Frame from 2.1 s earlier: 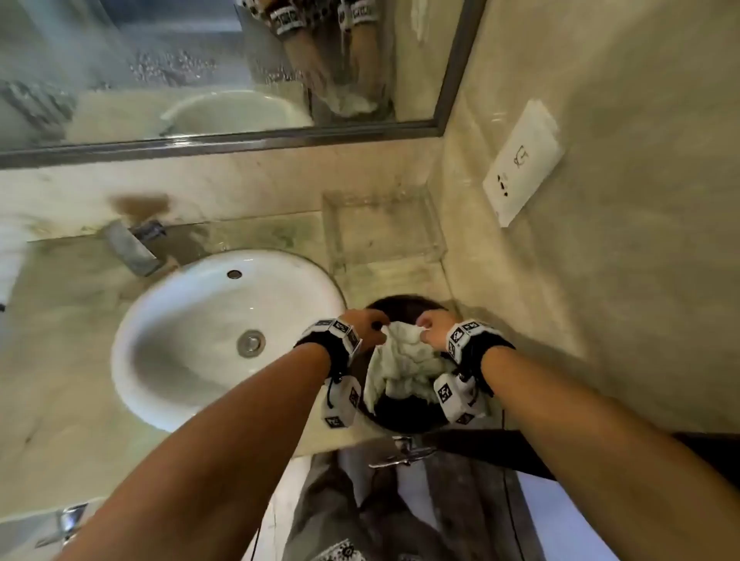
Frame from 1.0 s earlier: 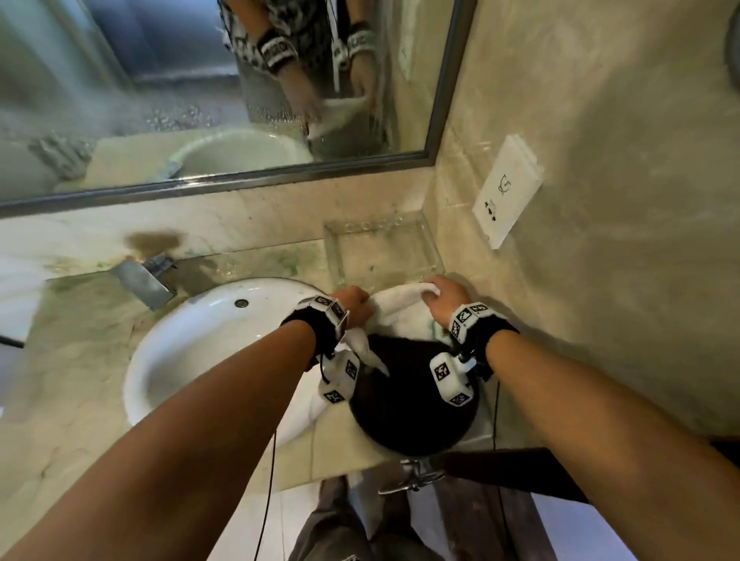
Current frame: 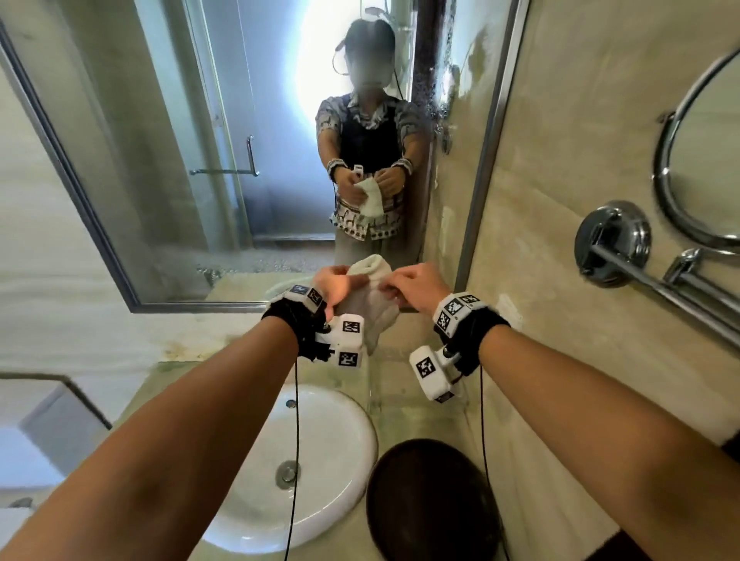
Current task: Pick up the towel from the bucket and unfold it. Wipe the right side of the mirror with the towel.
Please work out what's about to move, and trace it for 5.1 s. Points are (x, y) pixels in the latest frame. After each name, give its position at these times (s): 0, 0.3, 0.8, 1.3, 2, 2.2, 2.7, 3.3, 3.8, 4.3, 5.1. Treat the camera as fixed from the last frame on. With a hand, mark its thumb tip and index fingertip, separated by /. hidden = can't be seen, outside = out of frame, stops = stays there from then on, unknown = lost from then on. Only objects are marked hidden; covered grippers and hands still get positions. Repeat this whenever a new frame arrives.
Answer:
white and pale green towel: (372, 295) (361, 257) (340, 181) (345, 168) (420, 28) outside outside (415, 5) outside outside (458, 83)
left hand: (369, 279)/(363, 278) (353, 233)/(360, 226) (329, 152)/(336, 166) (339, 122)/(349, 146) (362, 20)/outside (372, 10)/outside (376, 54)/outside (374, 46)/outside (400, 57)/outside (400, 61)/outside (385, 92)/outside
right hand: (382, 279)/(378, 287) (360, 253)/(364, 240) (354, 171)/(348, 142) (334, 149)/(337, 155) (416, 42)/(427, 25) outside outside (422, 42)/(409, 6) outside outside (464, 92)/(468, 68)

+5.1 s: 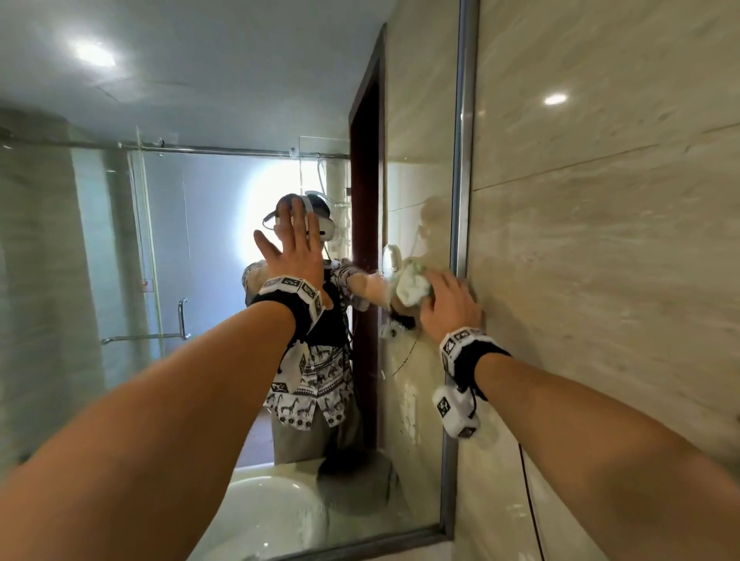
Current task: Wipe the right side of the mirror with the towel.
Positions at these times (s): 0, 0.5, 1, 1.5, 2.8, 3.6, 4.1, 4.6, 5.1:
white and pale green towel: (414, 286) (382, 238) (381, 316) (327, 249) (396, 267) (394, 358) (382, 338) (390, 418) (414, 311)
left hand: (334, 294)/(305, 213) (338, 305)/(308, 213) (328, 333)/(291, 259) (331, 341)/(291, 264) (346, 374)/(314, 299) (337, 389)/(319, 332) (331, 400)/(320, 335) (345, 407)/(320, 336) (347, 429)/(325, 360)
right hand: (422, 295)/(421, 272) (387, 260)/(385, 230) (395, 319)/(385, 297) (336, 274)/(330, 240) (409, 286)/(401, 258) (409, 363)/(395, 346) (390, 358)/(382, 330) (410, 432)/(386, 419) (429, 325)/(417, 297)

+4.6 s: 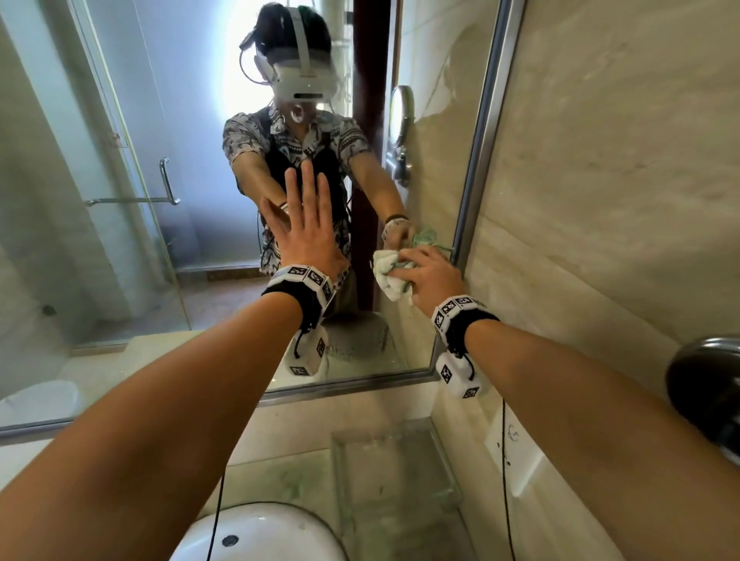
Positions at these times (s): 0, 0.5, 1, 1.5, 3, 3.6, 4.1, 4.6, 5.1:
white and pale green towel: (393, 274) (431, 152) (417, 263) (414, 288) (409, 304) (386, 318) (386, 374) (420, 337) (373, 352)
left hand: (345, 261)/(317, 179) (347, 283)/(323, 209) (355, 286)/(323, 211) (334, 290)/(329, 230) (339, 323)/(312, 265) stops
right hand: (412, 288)/(389, 275) (448, 170)/(437, 133) (423, 289)/(421, 260) (424, 302)/(422, 281) (422, 329)/(416, 300) (398, 335)/(385, 317) (410, 403)/(381, 381) (421, 358)/(434, 335) (370, 367)/(388, 349)

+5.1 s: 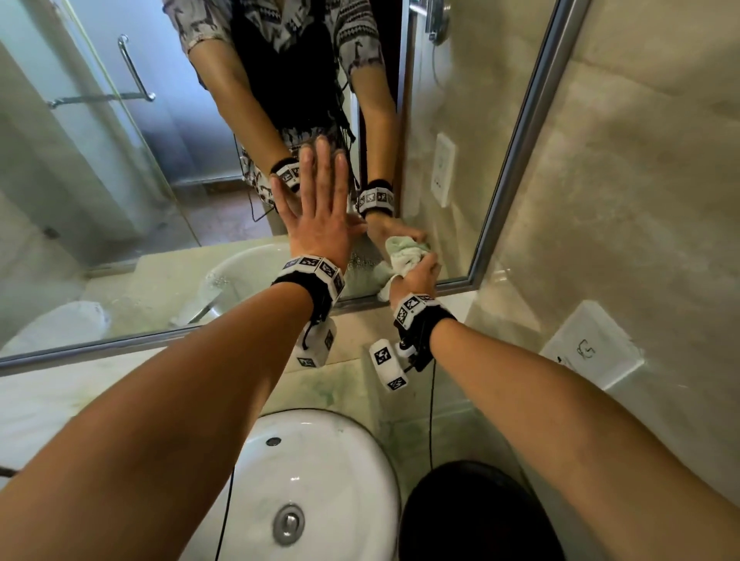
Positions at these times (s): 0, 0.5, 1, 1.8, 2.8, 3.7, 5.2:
white and pale green towel: (406, 263) (428, 208) (395, 221) (374, 267) (369, 221) (343, 281) (299, 229)
left hand: (370, 225)/(334, 157) (313, 233)/(267, 166) (308, 225)/(248, 171) (303, 227)/(250, 176) (227, 242)/(148, 196) (160, 253)/(79, 201) (141, 239)/(40, 184)
right hand: (403, 279)/(422, 259) (429, 225)/(445, 197) (408, 253)/(399, 211) (368, 291)/(385, 257) (373, 233)/(382, 208) (345, 291)/(356, 279) (304, 249)/(309, 224)

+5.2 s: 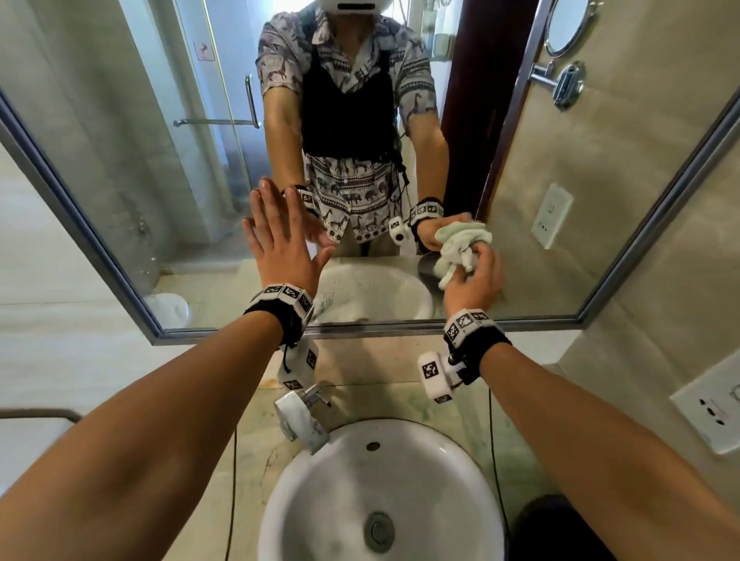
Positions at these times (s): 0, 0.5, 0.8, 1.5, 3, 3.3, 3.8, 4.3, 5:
white and pale green towel: (460, 252) (371, 300) (361, 317) (357, 249) (288, 297) (286, 308) (281, 317) (275, 242) (246, 308)
left hand: (340, 244)/(285, 193) (339, 243)/(283, 196) (333, 244)/(282, 196) (284, 255)/(255, 200) (261, 255)/(231, 199) (261, 256)/(229, 199) (212, 280)/(191, 222) (200, 300)/(147, 230) (205, 298)/(150, 232)
right hand: (461, 270)/(471, 249) (380, 316)/(363, 297) (370, 328)/(356, 323) (365, 273)/(355, 242) (302, 300)/(282, 288) (302, 315)/(277, 309) (299, 335)/(275, 311) (289, 260)/(276, 232) (260, 309)/(241, 301)

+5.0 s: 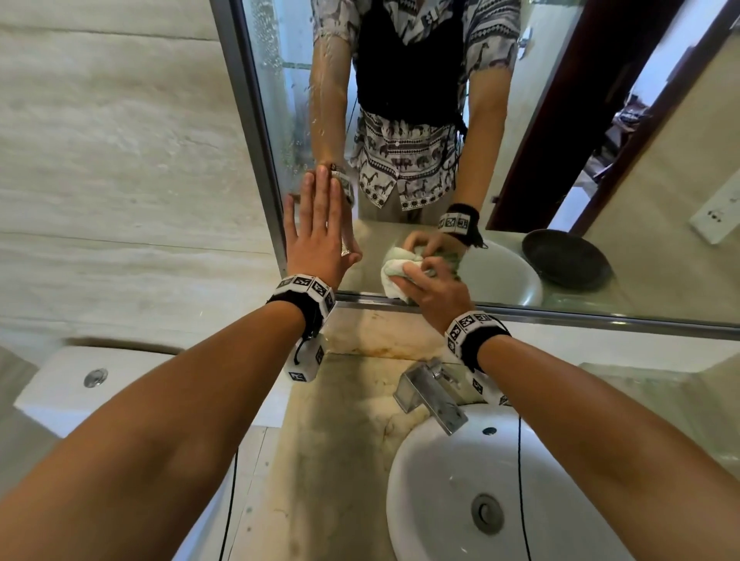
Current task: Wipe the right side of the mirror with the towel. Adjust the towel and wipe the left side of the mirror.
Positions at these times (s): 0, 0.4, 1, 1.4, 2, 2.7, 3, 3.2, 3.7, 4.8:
white and pale green towel: (401, 278) (395, 296) (409, 214) (364, 269) (353, 288) (327, 257) (311, 286) (312, 287) (294, 243) outside
left hand: (363, 262)/(326, 184) (347, 254)/(326, 183) (286, 251)/(271, 184) (282, 240)/(274, 181) (270, 260)/(272, 187) (282, 269)/(263, 189) (283, 267)/(264, 189) (271, 259)/(265, 186) (266, 265)/(282, 186) unknown
right hand: (417, 280)/(396, 269) (407, 299)/(387, 295) (421, 230)/(416, 203) (378, 277)/(360, 260) (370, 303)/(345, 281) (343, 267)/(327, 251) (314, 289)/(308, 287) (327, 294)/(312, 293) (299, 247)/(294, 207) unknown

